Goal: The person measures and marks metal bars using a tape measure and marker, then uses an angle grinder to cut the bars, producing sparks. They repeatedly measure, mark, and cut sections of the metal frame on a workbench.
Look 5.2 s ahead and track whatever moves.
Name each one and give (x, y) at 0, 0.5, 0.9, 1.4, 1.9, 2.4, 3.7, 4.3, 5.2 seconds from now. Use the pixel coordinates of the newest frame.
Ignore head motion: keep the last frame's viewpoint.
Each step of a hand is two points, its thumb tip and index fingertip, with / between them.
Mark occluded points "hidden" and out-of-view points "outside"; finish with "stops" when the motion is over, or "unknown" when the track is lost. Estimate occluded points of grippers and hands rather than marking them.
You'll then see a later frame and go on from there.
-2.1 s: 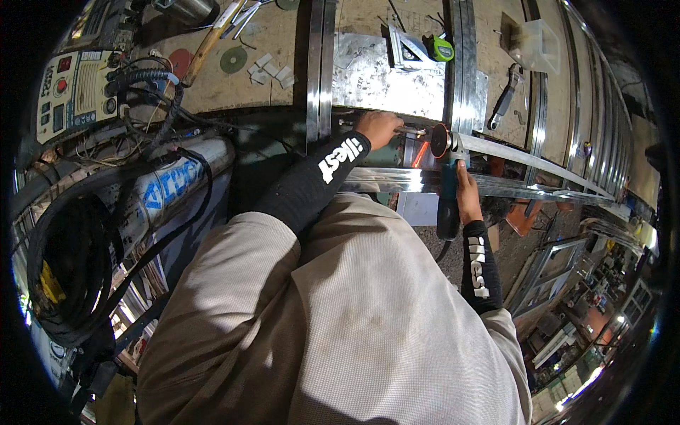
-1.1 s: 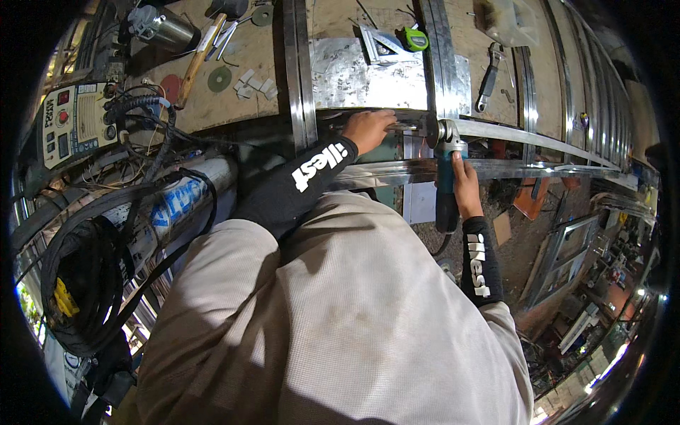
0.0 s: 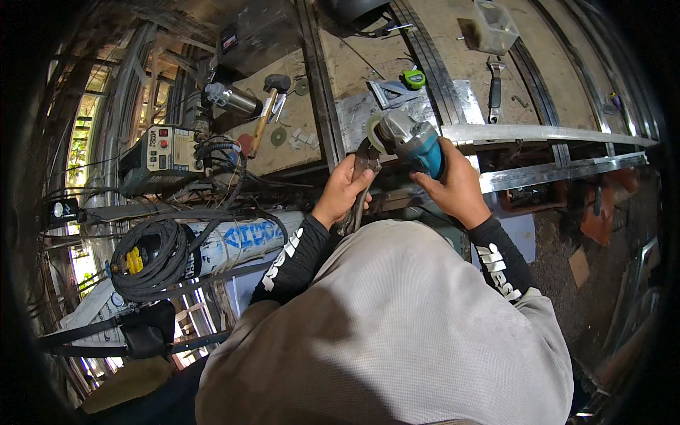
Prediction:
teal angle grinder: (419, 149) (410, 154) (411, 164) (377, 128) (366, 103) (368, 91) (352, 94) stops
locking pliers: (363, 175) (345, 178) (323, 189) (288, 200) (275, 193) (282, 179) (292, 173) (294, 170) (283, 174)
small metal offcut: hidden (346, 137) (321, 147) (279, 171) (275, 162) hidden hidden hidden hidden
left hand: (372, 171)/(372, 165) (348, 172)/(354, 162) (314, 178)/(336, 169) (288, 201)/(291, 191) (276, 204)/(283, 198) (284, 188)/(291, 184) (294, 181)/(301, 182) (302, 191)/(305, 178) (282, 203)/(282, 174)
right hand: (418, 176)/(437, 142) (412, 177)/(429, 151) (399, 160)/(411, 161) (371, 112)/(371, 125) (362, 122)/(366, 131) (364, 124)/(382, 115) (294, 174)/(296, 179) (296, 178)/(300, 182) (288, 189)/(308, 192)

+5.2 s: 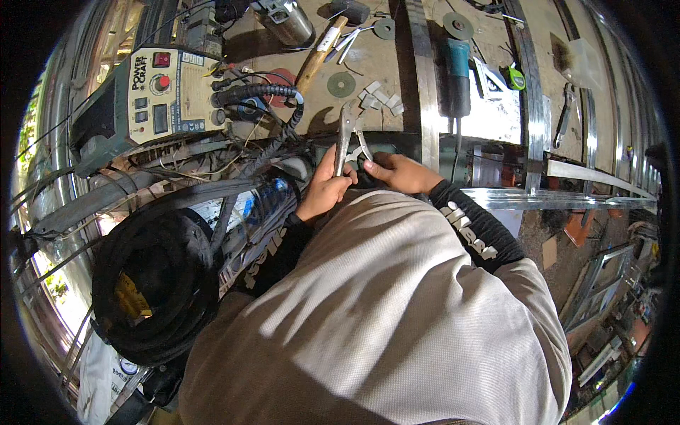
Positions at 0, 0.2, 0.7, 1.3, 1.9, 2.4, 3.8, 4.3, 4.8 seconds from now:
locking pliers: (348, 140) (389, 135) (398, 135) (392, 134) (387, 135) (389, 130) (327, 132) (326, 87) (336, 92)
green tape measure: (515, 79) (515, 79) (515, 79) (515, 79) (515, 79) (515, 79) (515, 79) (503, 71) (506, 64)
white marker pen: (347, 39) (347, 39) (347, 39) (347, 39) (347, 39) (347, 39) (378, 33) (456, 43) (531, 68)
left hand: (348, 181)/(346, 138) (380, 176)/(377, 136) (396, 163)/(394, 137) (369, 184)/(357, 164) (364, 180)/(354, 161) (378, 170)/(383, 165) (333, 160)/(315, 142) (323, 114)/(314, 89) (362, 117)/(350, 93)
right hand: (364, 166)/(372, 165) (373, 153)/(369, 154) (394, 169)/(400, 146) (400, 162)/(408, 146) (397, 160)/(404, 148) (398, 163)/(405, 146) (371, 45)/(376, 39) (501, 76)/(507, 70) (497, 65)/(511, 66)

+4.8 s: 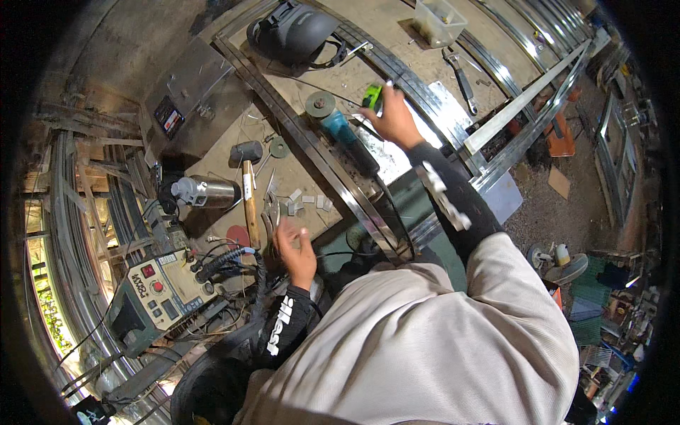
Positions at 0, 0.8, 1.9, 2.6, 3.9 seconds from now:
green tape measure: (373, 100) (491, 201) (501, 122) (476, 145) (472, 152)
white marker pen: (389, 85) (492, 170) (504, 111) (486, 127) (502, 142)
left hand: (305, 230)/(286, 218) (459, 204)/(449, 192) (453, 138)/(449, 131) (444, 144)/(443, 140) (442, 154)/(442, 149)
right hand: (368, 107)/(379, 95) (484, 222)/(468, 185) (496, 134)/(486, 118) (473, 157)/(469, 137) (497, 152)/(493, 154)

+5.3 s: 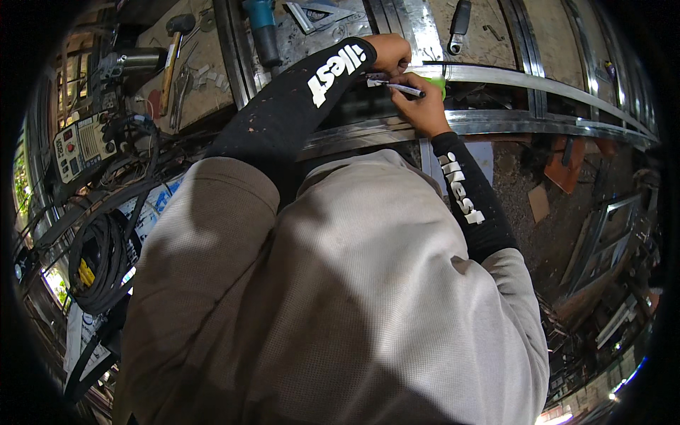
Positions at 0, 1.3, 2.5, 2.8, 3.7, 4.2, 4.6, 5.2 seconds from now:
green tape measure: (436, 87) (436, 89) (452, 63) (370, 28) (206, 89) hidden hidden hidden
white marker pen: (404, 89) (401, 88) (468, 98) (418, 69) (302, 141) (325, 167) (418, 183) (490, 80)
metal triangle square: (314, 16) (314, 16) (314, 16) (314, 16) (314, 16) (314, 16) (318, 15) (426, 47)
left hand: (392, 76)/(396, 67) (391, 74)/(397, 68) (422, 48)/(423, 36) (236, 16)/outside (218, 88)/(205, 74) (309, 25)/(316, 22) (304, 19)/(313, 15) (376, 19)/(399, 23)
right hand: (393, 91)/(394, 82) (392, 90)/(394, 81) (434, 78)/(462, 71) (366, 58)/(395, 38) (291, 147)/(280, 120) (309, 174)/(310, 152) (416, 166)/(424, 157) (470, 57)/(485, 46)

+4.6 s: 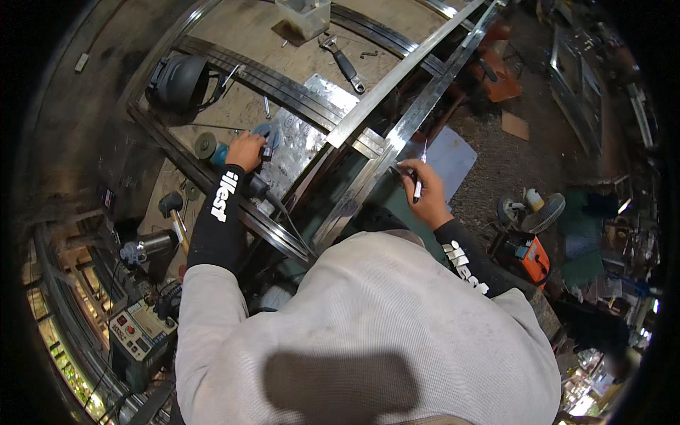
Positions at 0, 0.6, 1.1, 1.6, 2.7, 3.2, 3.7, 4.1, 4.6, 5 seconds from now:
white marker pen: (415, 185) (390, 86) (381, 133) (386, 150) (367, 152) (359, 148) (372, 158) (406, 151) (437, 105) (411, 107)
metal triangle square: (266, 138) (340, 104) (347, 113) (353, 132) (350, 125) (347, 125) (347, 131) (348, 137) (283, 110) (282, 141)
left hand: (257, 149)/(261, 142) (303, 112)/(317, 103) (327, 104)/(322, 99) (342, 122)/(340, 127) (341, 126)/(341, 127) (341, 128)/(341, 128) (341, 128)/(341, 129) (340, 129)/(340, 128) (273, 116)/(276, 117) (278, 149)/(271, 151)
right hand: (404, 176)/(403, 166) (368, 84)/(369, 70) (364, 134)/(370, 132) (372, 148)/(373, 143) (360, 152)/(359, 141) (354, 148)/(353, 139) (364, 159)/(364, 151) (396, 151)/(393, 144) (427, 104)/(418, 92) (403, 107)/(389, 100)

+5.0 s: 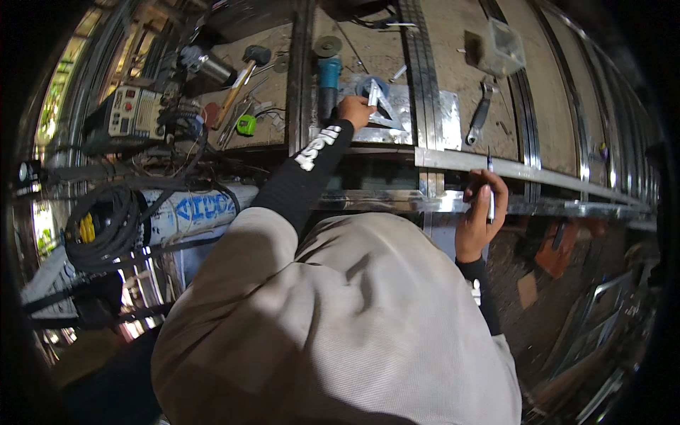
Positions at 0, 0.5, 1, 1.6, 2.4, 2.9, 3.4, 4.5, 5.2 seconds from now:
locking pliers: hidden hidden hidden (202, 127) (253, 114) (277, 123) (348, 153) (374, 153) (375, 152)
white marker pen: (490, 197) (413, 171) (284, 122) (247, 147) (278, 73) stops
black marker cap: hidden hidden (262, 146) (237, 161) hidden hidden hidden hidden hidden
left hand: (372, 108)/(365, 103) (391, 181)/(399, 158) (256, 153)/(261, 146) (233, 166)/(238, 161) (242, 133)/(239, 123) (278, 125)/(286, 137) (336, 178)/(359, 165) (354, 161)/(365, 159) (353, 158)/(366, 154)
right hand: (485, 189)/(483, 174) (406, 166)/(395, 142) (263, 130)/(267, 122) (233, 159)/(239, 158) (310, 126)/(314, 131) (276, 164)/(282, 155) (326, 193)/(336, 178) (319, 168)/(343, 155) (316, 161)/(339, 148)

